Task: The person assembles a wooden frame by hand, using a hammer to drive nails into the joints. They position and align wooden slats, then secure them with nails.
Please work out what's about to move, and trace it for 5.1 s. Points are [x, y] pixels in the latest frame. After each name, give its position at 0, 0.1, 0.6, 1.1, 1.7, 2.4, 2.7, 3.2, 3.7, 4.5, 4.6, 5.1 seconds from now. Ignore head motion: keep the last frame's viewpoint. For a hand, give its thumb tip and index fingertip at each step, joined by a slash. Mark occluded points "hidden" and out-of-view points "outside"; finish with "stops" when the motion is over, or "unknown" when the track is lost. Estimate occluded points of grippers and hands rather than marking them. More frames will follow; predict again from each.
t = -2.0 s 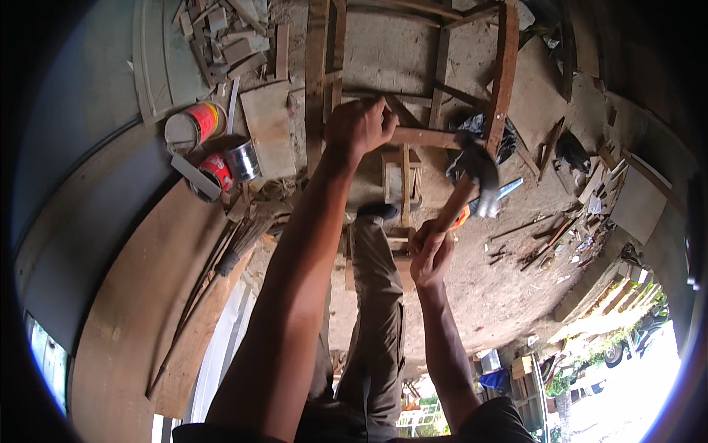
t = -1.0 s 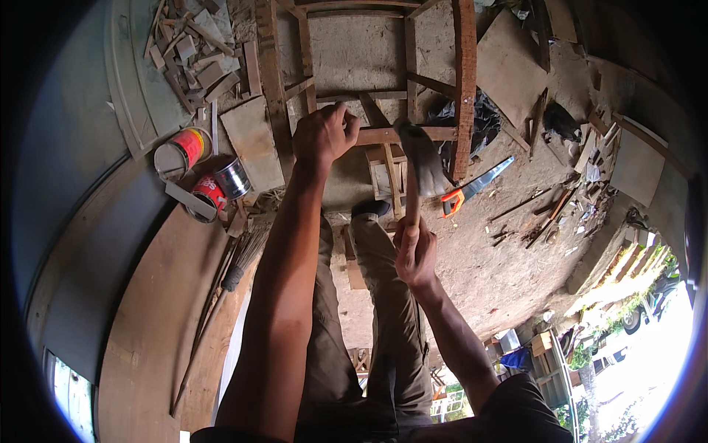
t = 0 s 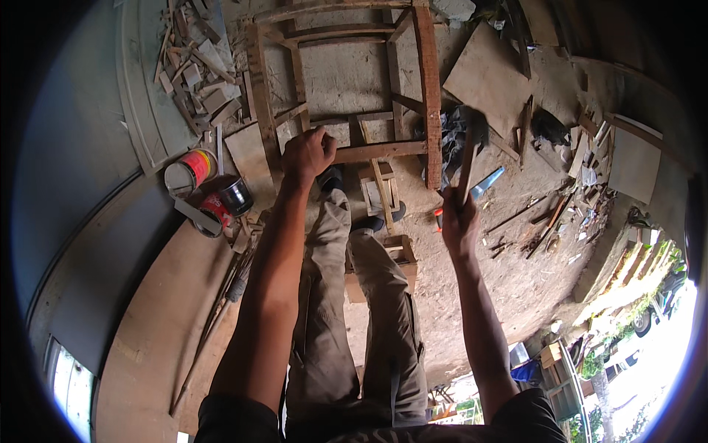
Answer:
claw hammer with wooden handle: [467, 161] [484, 138] [461, 53] [475, 97] [476, 53] [466, 66] [459, 55] [457, 59] [460, 55] [459, 50] stops
wooden chair frame: [348, 89] [348, 91] [352, 92] [334, 104] [350, 25] [345, 55] [345, 59] [343, 62] [345, 61] [343, 57] [342, 53] [343, 51]
left hand: [330, 137]/[320, 138] [332, 137]/[323, 138] [256, 64]/[263, 76] [218, 98]/[252, 111] [249, 89]/[271, 89] [259, 65]/[277, 87] [259, 66]/[267, 86] [257, 70]/[265, 88] [258, 68]/[267, 89] [255, 63]/[265, 85] [256, 60]/[264, 83] [256, 57]/[265, 79]
right hand: [448, 189]/[448, 195] [462, 164]/[459, 171] [441, 70]/[442, 81] [457, 106]/[439, 111] [468, 68]/[453, 67] [445, 76]/[446, 89] [436, 74]/[442, 83] [435, 78]/[440, 89] [437, 75]/[441, 85] [436, 71]/[442, 82] stops

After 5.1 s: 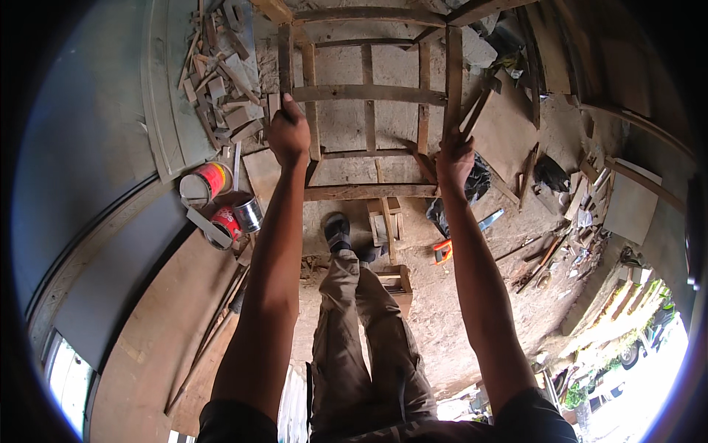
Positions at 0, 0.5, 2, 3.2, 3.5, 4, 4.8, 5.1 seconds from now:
claw hammer with wooden handle: [478, 109] [480, 104] [406, 295] [422, 230] stops
wooden chair frame: [371, 94] [370, 92] [358, 96] [385, 102] [383, 87] [375, 99] [369, 104] [369, 104]
long thin wooden slat: [386, 212] [386, 212] [386, 212] [386, 212] [386, 212] [390, 213] [425, 219] [413, 215]
left hand: [290, 93]/[295, 114] [290, 93]/[295, 113] [298, 248]/[298, 247] [400, 191]/[397, 170] [400, 197]/[402, 173] [368, 191]/[358, 162] [383, 193]/[385, 181] [369, 186]/[368, 176]
right hand: [456, 126]/[460, 135] [457, 124]/[459, 133] [397, 300]/[392, 310] [434, 196]/[448, 184] [411, 173]/[449, 153] [383, 198]/[391, 200] [395, 200]/[407, 191] [415, 202]/[421, 203]

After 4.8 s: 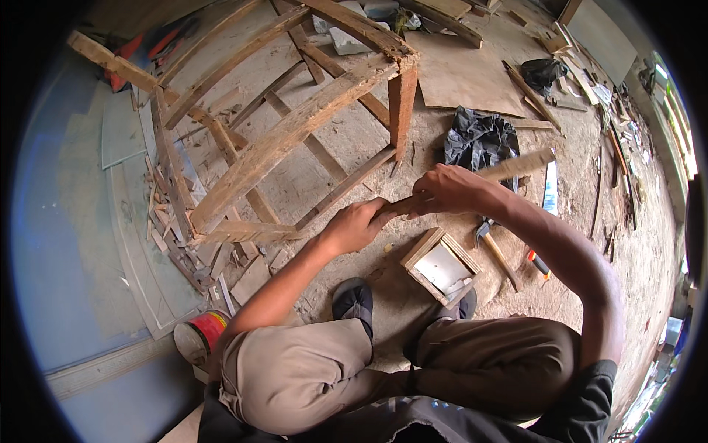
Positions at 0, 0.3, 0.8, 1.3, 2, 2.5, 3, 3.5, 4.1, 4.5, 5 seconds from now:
long thin wooden slat: [465, 183] [436, 181] [389, 203] [342, 201] [319, 83] [338, 87] [341, 86] [319, 78] [336, 71] [325, 77] [328, 71]
left hand: [391, 218]/[385, 206] [369, 224]/[363, 217] [337, 256]/[345, 279] [348, 255]/[369, 271] [345, 124]/[362, 129] [359, 112]/[373, 115] [369, 117]/[373, 117] [337, 128]/[352, 120] [378, 125]/[373, 115] [356, 116]/[357, 112] [350, 82]/[340, 82]
right hand: [415, 215]/[424, 197] [430, 176]/[442, 174] [418, 230]/[434, 236] [387, 265]/[392, 237] [374, 185]/[385, 179] [397, 180]/[406, 181] [400, 168]/[415, 136] [375, 153]/[383, 127] [392, 155]/[402, 132] [380, 154]/[392, 136] [386, 152]/[397, 134]

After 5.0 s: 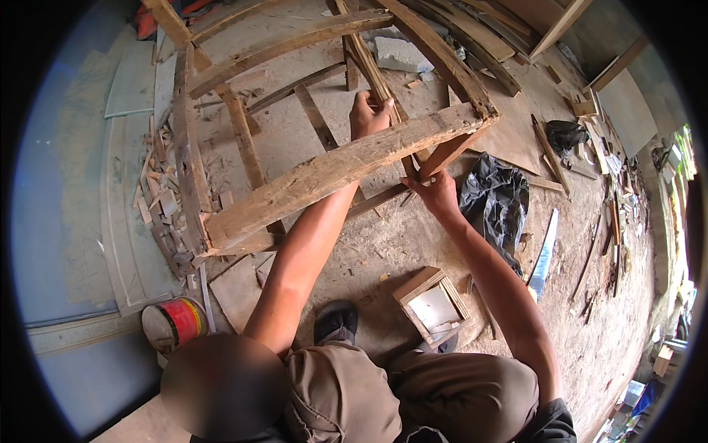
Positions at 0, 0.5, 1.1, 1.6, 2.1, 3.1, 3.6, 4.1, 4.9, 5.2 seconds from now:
long thin wooden slat: [376, 83] [372, 73] [371, 71] [374, 68] [380, 79] [379, 87] [380, 87] [381, 91] stops
left hand: [391, 100]/[380, 97] [388, 86]/[382, 90] [391, 91]/[383, 83] [391, 92]/[383, 81] [391, 92]/[388, 83] [400, 131]/[392, 109] [403, 139]/[384, 108] [404, 138]/[382, 114] stops
right hand: [408, 181]/[422, 165] [411, 173]/[419, 159] [415, 165]/[419, 159] [415, 164]/[417, 159] [417, 162]/[418, 157] [414, 162]/[416, 154] [412, 164]/[416, 152] [413, 169]/[417, 158] stops

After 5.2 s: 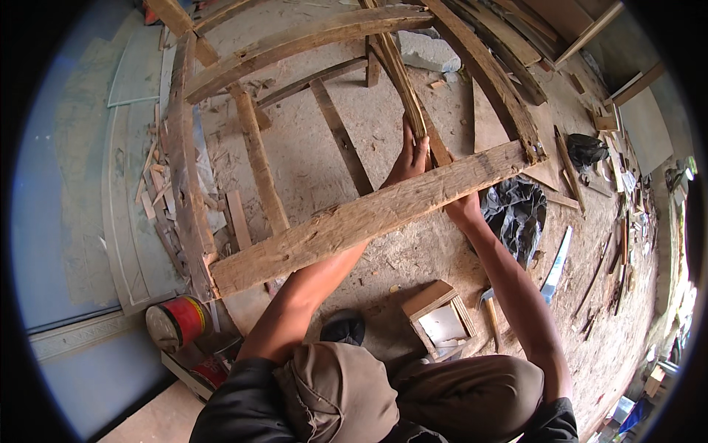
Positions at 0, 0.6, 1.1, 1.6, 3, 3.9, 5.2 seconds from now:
wooden chair frame: [332, 124] [332, 124] [332, 124] [332, 124] [324, 109] [327, 116] [328, 139]
long thin wooden slat: [408, 100] [400, 92] [401, 167] [463, 234] [477, 253] stops
left hand: [426, 141]/[404, 119] [423, 139]/[408, 122] [427, 204]/[415, 194] [334, 349]/[347, 338] [207, 28]/[168, 37] outside/[176, 6] [225, 36]/[197, 36]
right hand: [436, 184]/[440, 170] [433, 178]/[434, 167] [480, 204]/[486, 185] [497, 271]/[504, 276] [448, 63]/[466, 52] [441, 52]/[450, 30] [486, 52]/[473, 55]

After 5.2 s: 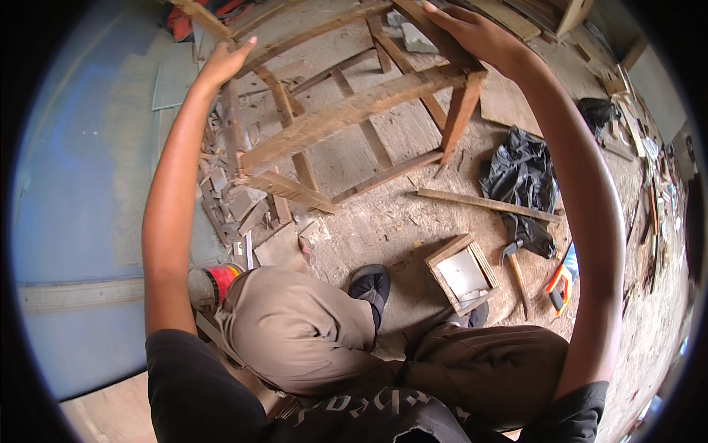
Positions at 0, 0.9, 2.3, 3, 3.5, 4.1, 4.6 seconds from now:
wooden chair frame: [337, 100] [348, 104] [361, 97] [346, 86] stops
long thin wooden slat: [489, 204] [489, 204] [489, 204] [491, 204] [493, 204] [480, 210] [526, 169]
left hand: [254, 39]/[232, 42] [251, 37]/[232, 39] outside [425, 217]/[429, 197] [442, 234]/[448, 213] [418, 230]/[424, 202] [345, 254]/[350, 245]
right hand: [428, 12]/[432, 20] [428, 45]/[439, 48] [493, 0]/[479, 24] [499, 214]/[501, 199] [489, 206]/[494, 195] [483, 227]/[495, 217] [542, 181]/[542, 167]

